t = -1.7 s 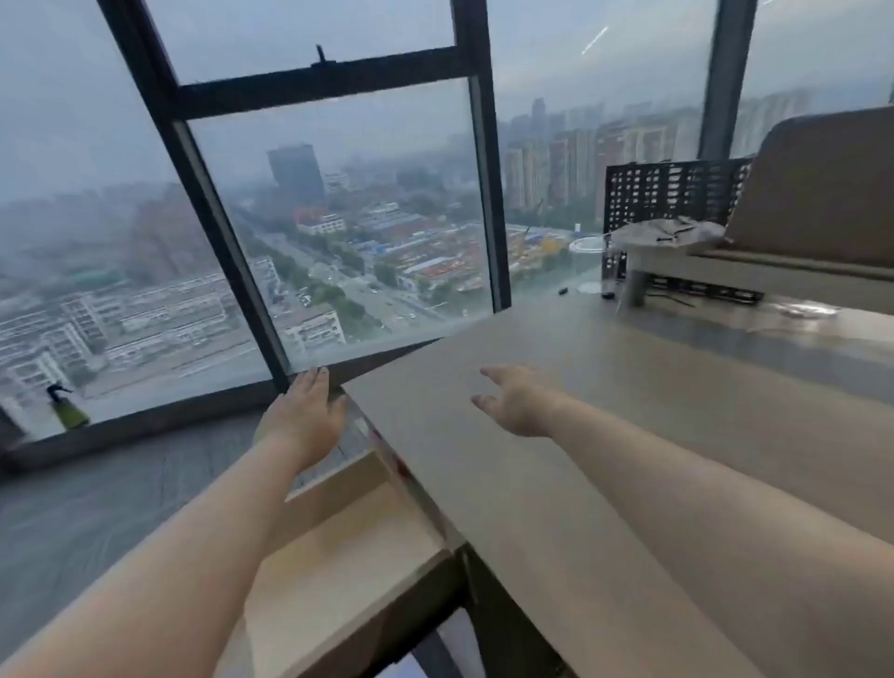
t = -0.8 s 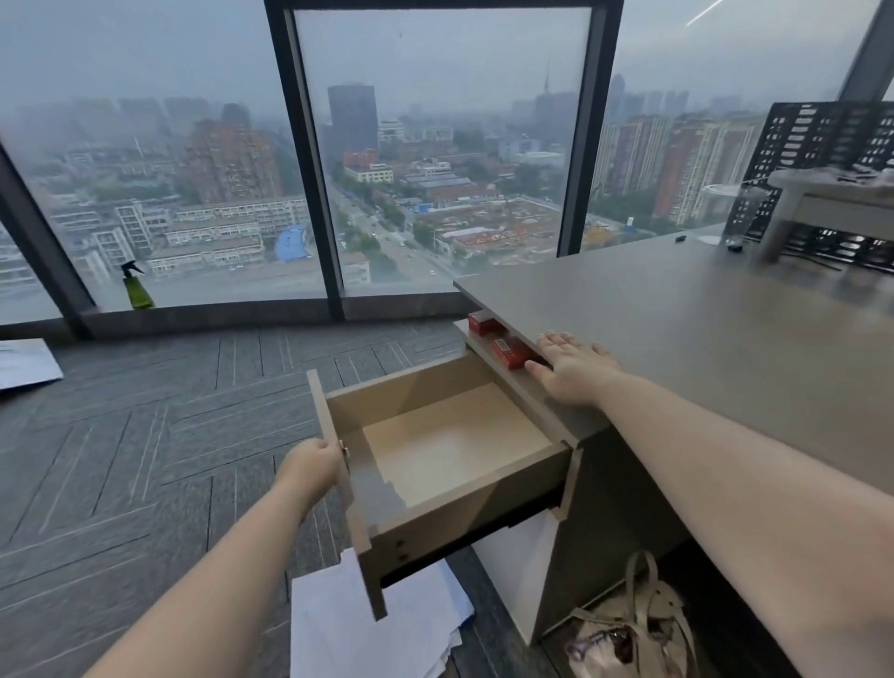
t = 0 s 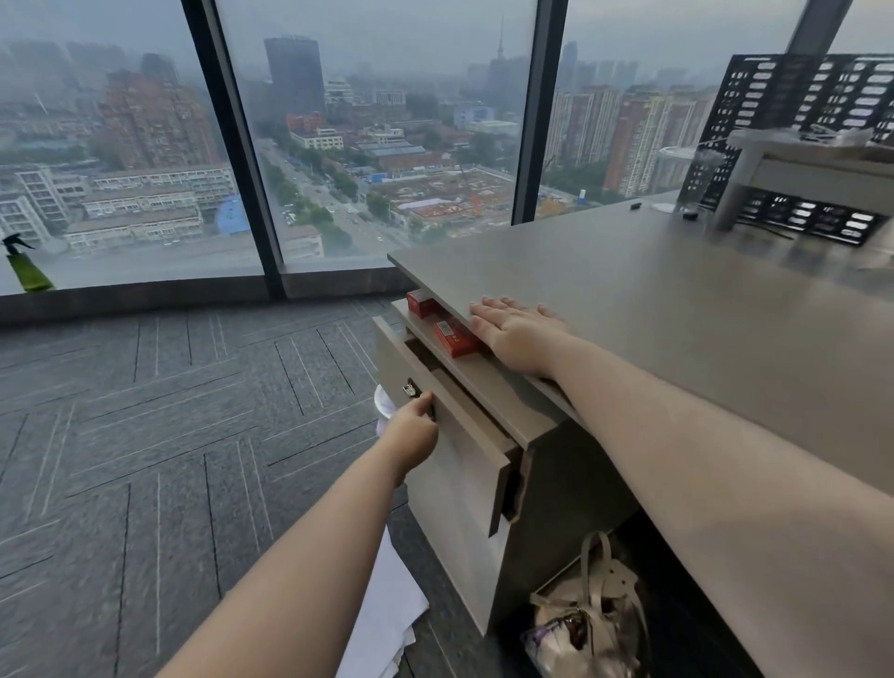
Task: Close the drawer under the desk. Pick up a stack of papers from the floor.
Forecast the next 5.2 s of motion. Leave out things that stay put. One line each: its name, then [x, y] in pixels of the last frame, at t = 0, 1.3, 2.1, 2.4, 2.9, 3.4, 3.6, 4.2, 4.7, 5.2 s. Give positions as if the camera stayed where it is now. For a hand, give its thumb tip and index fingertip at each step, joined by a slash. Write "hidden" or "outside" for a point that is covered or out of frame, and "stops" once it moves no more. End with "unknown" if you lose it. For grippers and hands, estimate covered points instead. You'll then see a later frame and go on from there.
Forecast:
wooden drawer: [447, 410] [459, 401] [441, 388] stops
stack of white papers: [381, 610] [381, 610] [381, 610] [381, 610] [381, 610] [313, 617] [320, 620] [332, 628] [296, 529] [202, 345]
left hand: [424, 432]/[436, 392] [425, 381]/[425, 383] [361, 378]/[353, 380] [237, 418]/[232, 422] [221, 560]/[206, 550] [273, 625]/[217, 636] [278, 620]/[218, 648] [301, 602]/[290, 607] [268, 534]/[267, 529] [193, 353]/[187, 352]
right hand: [474, 319]/[471, 300] [475, 314]/[466, 295] [462, 319]/[464, 299] [332, 364]/[350, 344] [289, 512]/[305, 498] [336, 581]/[364, 540] [350, 580]/[392, 538] [340, 592]/[382, 575] [328, 528]/[332, 520] [278, 355]/[276, 343]

